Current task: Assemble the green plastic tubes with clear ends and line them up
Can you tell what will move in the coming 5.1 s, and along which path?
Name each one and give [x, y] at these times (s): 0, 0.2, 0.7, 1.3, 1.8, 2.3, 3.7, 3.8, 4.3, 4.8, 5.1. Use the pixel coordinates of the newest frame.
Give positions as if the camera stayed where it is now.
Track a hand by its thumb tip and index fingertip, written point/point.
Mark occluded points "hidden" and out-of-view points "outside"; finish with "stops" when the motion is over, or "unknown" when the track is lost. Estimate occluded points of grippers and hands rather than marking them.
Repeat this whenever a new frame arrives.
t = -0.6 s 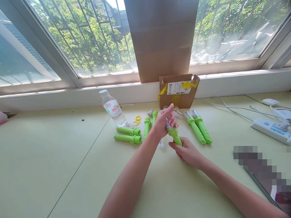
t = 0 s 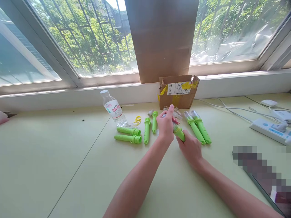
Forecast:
green plastic tube with clear cap: [178, 131] [175, 132] [173, 134] [174, 134] [184, 124] [186, 124] [185, 126] [185, 126] [181, 123] [183, 125] [184, 125]
left hand: [175, 106]/[171, 120] [173, 109]/[168, 120] [176, 112]/[168, 120] [177, 107]/[173, 120] [175, 124]/[169, 124] [170, 138]/[166, 130] [161, 133]/[161, 131] [161, 133]/[161, 130] [163, 133]/[163, 130] [165, 130]/[164, 128] [163, 127]/[165, 127]
right hand: [179, 136]/[183, 140] [176, 137]/[181, 141] [169, 144]/[177, 148] [169, 146]/[172, 148] [182, 133]/[187, 125] [183, 134]/[186, 124] [186, 135]/[188, 123] [186, 135]/[190, 123] [178, 140]/[175, 132] [180, 139]/[178, 130] [180, 139]/[181, 128]

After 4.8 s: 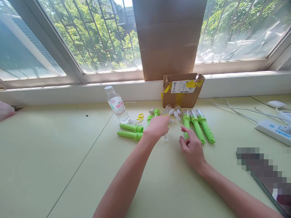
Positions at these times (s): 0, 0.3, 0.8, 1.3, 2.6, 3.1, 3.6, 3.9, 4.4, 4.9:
green plastic tube: [157, 113] [157, 113] [157, 113] [157, 113] [158, 113] [160, 114] [162, 114] [162, 111] [179, 127] [183, 127]
clear plastic syringe-like tube: [165, 137] [165, 137] [171, 135] [176, 133] [176, 134] [177, 135] [176, 135] [179, 125] hidden hidden
left hand: [167, 128]/[167, 125] [165, 125]/[168, 124] [169, 123]/[173, 123] [176, 127]/[179, 127] [159, 124]/[160, 124] [154, 122]/[159, 122] [156, 118]/[159, 116] [160, 110]/[162, 109] [183, 130]/[183, 128] [172, 122]/[169, 118]
right hand: [182, 137]/[181, 129] [183, 137]/[184, 126] [179, 139]/[177, 131] [177, 138]/[178, 128] [176, 140]/[180, 144] [176, 140]/[180, 145] [176, 140]/[177, 144] [178, 138]/[177, 130] [181, 144]/[180, 124] [182, 143]/[176, 129]

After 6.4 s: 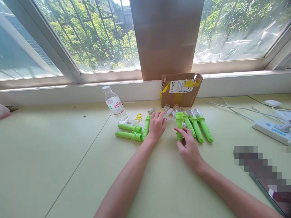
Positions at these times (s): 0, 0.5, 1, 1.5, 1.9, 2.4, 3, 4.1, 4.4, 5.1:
left hand: [165, 119]/[166, 112] [166, 118]/[169, 119] [165, 118]/[167, 117] [165, 120]/[171, 116] [169, 120]/[170, 116] [173, 119]/[174, 119] [175, 122]/[172, 119] [177, 127]/[169, 121] stops
right hand: [180, 142]/[174, 130] [181, 139]/[179, 139] [180, 140]/[178, 140] [181, 140]/[178, 140] [182, 139]/[180, 139] [182, 139]/[178, 139] [181, 139]/[174, 135] [180, 137]/[176, 133] [179, 136]/[176, 133] [179, 133]/[178, 130]

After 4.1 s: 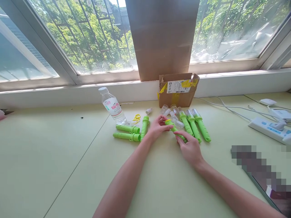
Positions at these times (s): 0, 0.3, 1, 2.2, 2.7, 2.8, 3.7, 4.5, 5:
right hand: [177, 137]/[174, 134] [177, 136]/[174, 133] [176, 133]/[176, 130] [174, 137]/[175, 130] [176, 135]/[177, 129] [176, 134]/[177, 129] [178, 132]/[178, 129] [176, 134]/[178, 131] [177, 131]/[175, 136]

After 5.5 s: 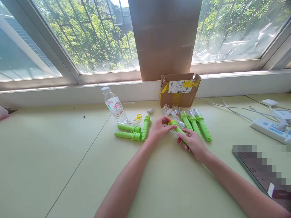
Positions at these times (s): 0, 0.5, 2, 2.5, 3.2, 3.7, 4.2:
green plastic tube: [180, 132] [183, 135] [184, 136] [184, 136] [183, 137] [185, 136] [186, 137]

